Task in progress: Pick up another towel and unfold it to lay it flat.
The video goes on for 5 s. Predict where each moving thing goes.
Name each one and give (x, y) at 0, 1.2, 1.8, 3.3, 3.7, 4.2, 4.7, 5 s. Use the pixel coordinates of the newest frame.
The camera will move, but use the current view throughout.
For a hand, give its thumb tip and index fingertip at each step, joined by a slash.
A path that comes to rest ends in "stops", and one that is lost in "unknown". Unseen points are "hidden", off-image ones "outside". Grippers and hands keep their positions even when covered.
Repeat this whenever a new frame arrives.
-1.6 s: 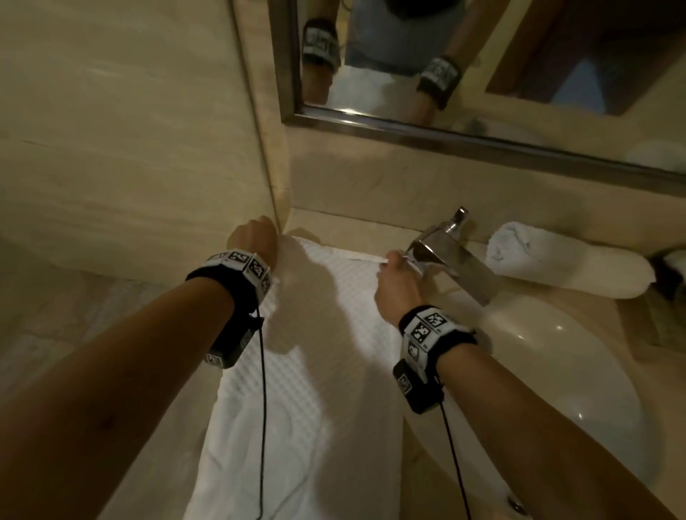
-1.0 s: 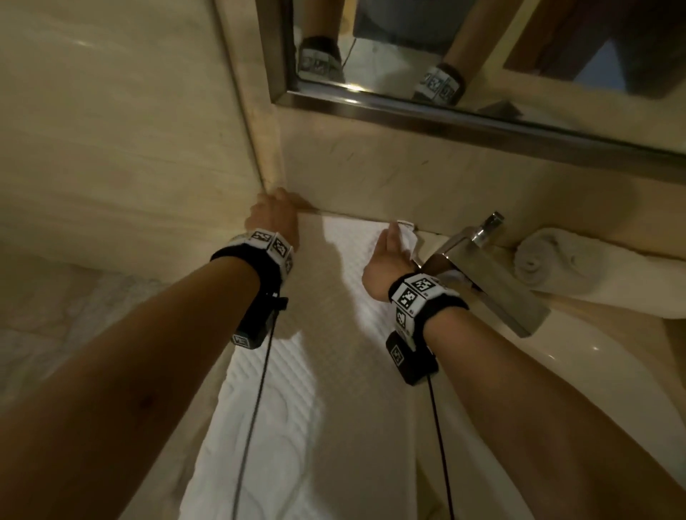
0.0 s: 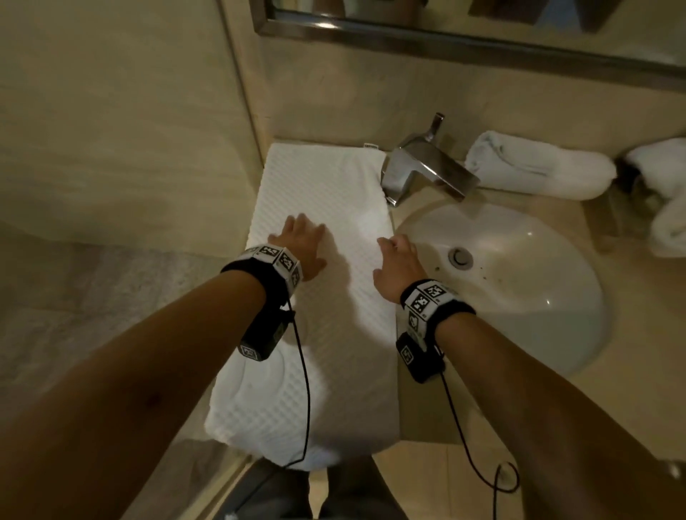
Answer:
white textured towel: (322, 295) (313, 282) (307, 275) (313, 277) (312, 272) (318, 266) stops
left hand: (325, 263)/(320, 227) (280, 161)/(271, 158) (285, 164)/(267, 157) (325, 114)/(331, 116) (293, 138)/(286, 127) (312, 168)/(318, 137) (292, 135)/(297, 120) (305, 156)/(304, 134)
right hand: (380, 268)/(381, 238) (295, 181)/(287, 154) (289, 175)/(281, 155) (329, 143)/(325, 135) (357, 164)/(362, 163) (355, 140)/(357, 147) (361, 165)/(377, 162) (365, 162)/(384, 165)

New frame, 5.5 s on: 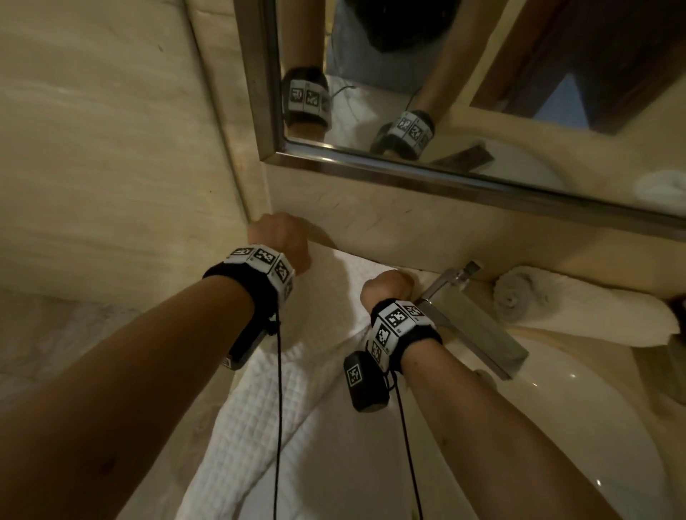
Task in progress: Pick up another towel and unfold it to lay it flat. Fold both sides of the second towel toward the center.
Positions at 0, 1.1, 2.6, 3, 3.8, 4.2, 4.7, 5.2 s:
white textured towel: (311, 418) (309, 418) (304, 464) (301, 474) (287, 505) outside outside outside
left hand: (306, 251)/(312, 237) (288, 269)/(290, 247) (287, 360)/(295, 328) (268, 453)/(242, 418) outside outside outside outside
right hand: (378, 283)/(382, 285) (370, 292)/(374, 294) (292, 388)/(294, 342) (306, 388)/(304, 363) (323, 395)/(327, 369) outside outside outside

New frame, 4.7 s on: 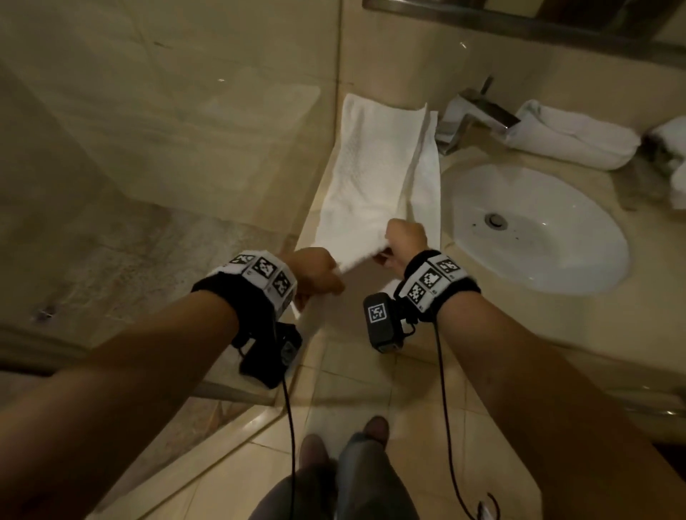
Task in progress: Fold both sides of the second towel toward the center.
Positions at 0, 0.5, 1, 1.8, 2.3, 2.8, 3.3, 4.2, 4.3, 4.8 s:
white textured towel: (372, 209) (386, 227) (391, 231) (384, 231) (384, 239) (383, 236) (385, 230) (378, 228) stops
left hand: (340, 288)/(330, 290) (341, 255)/(319, 265) (367, 274)/(338, 291) (337, 348)/(321, 311) (322, 348)/(322, 352) (288, 369)/(284, 371) (324, 279)/(327, 294) (327, 264)/(314, 265) (324, 258)/(313, 261) (324, 275)/(316, 280)
right hand: (384, 235)/(380, 231) (422, 271)/(422, 280) (443, 259)/(450, 257) (428, 271)/(439, 270) (431, 268)/(443, 266) (430, 270)/(443, 268) (432, 272)/(440, 270) (408, 283)/(414, 289) (409, 283)/(416, 292) (421, 284)/(426, 292)

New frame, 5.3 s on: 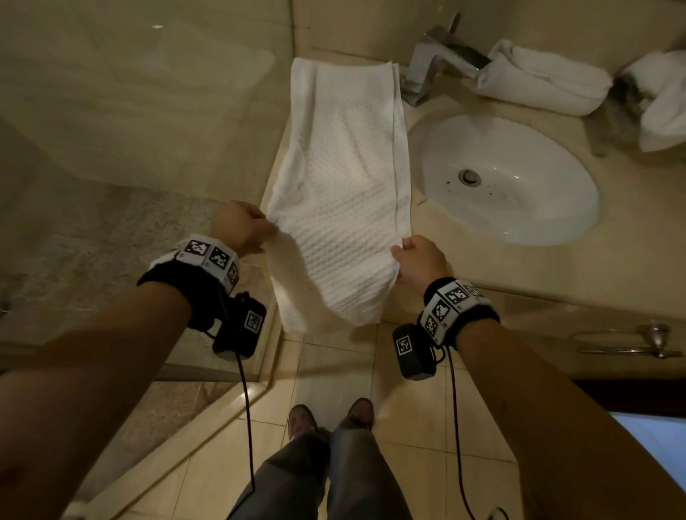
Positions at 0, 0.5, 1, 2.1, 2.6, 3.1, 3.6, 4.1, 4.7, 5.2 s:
white textured towel: (341, 193) (338, 195) (338, 196) (336, 190) (341, 181) (344, 176) (348, 176) (341, 180) (338, 179) (342, 173)
left hand: (280, 226)/(273, 229) (302, 229)/(292, 222) (295, 219)/(284, 231) (272, 194)/(262, 209) (297, 160)/(285, 185) (306, 146)/(300, 158) (310, 134)/(300, 139) (299, 117)/(283, 136) (310, 70)/(290, 85) (297, 71)/(286, 78)
right hand: (393, 246)/(396, 252) (395, 246)/(400, 252) (394, 256)/(393, 267) (377, 208)/(391, 214) (393, 190)/(397, 202) (408, 165)/(414, 168) (407, 169)/(410, 165) (387, 154)/(393, 159) (377, 100)/(384, 96) (381, 83)/(382, 90)

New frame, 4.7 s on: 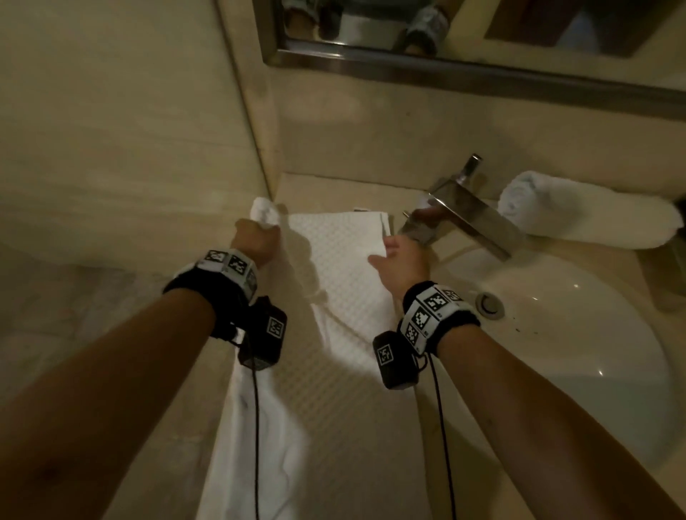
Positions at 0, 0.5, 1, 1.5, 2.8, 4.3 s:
white textured towel: (322, 370) (327, 361) (330, 360) (330, 356) (334, 334) (318, 453)
left hand: (278, 223)/(255, 232) (263, 217)/(251, 217) (270, 223)/(269, 214) (275, 224)/(263, 213) (301, 210)/(281, 183) outside
right hand: (369, 256)/(378, 243) (374, 231)/(376, 235) (380, 232)/(382, 229) (376, 213)/(385, 209) (378, 238)/(376, 224) outside

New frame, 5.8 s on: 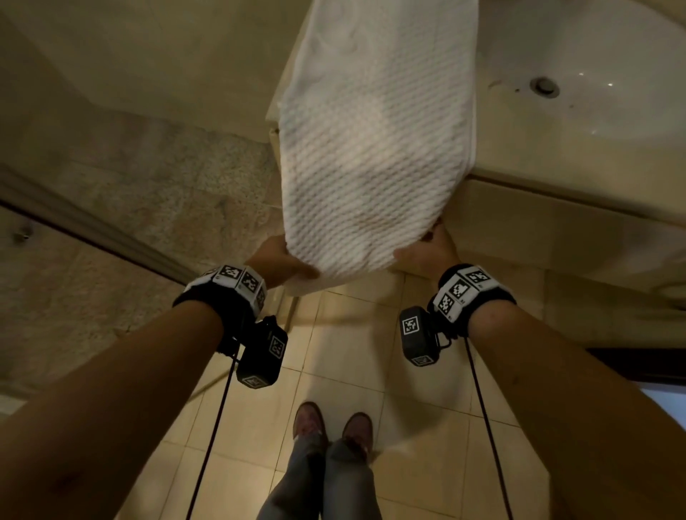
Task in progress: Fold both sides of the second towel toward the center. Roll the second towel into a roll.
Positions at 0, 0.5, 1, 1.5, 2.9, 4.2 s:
white textured towel: (381, 97) (381, 107) (381, 102) (381, 98) (387, 78) (393, 67)
left hand: (321, 272)/(309, 241) (304, 279)/(303, 272) (286, 260)/(280, 260) (286, 256)/(279, 261) (290, 225)/(284, 233) (279, 174)/(278, 191)
right hand: (393, 250)/(424, 216) (409, 284)/(413, 287) (433, 290)/(425, 289) (429, 277)/(426, 273) (432, 240)/(430, 246) (445, 187)/(442, 202)

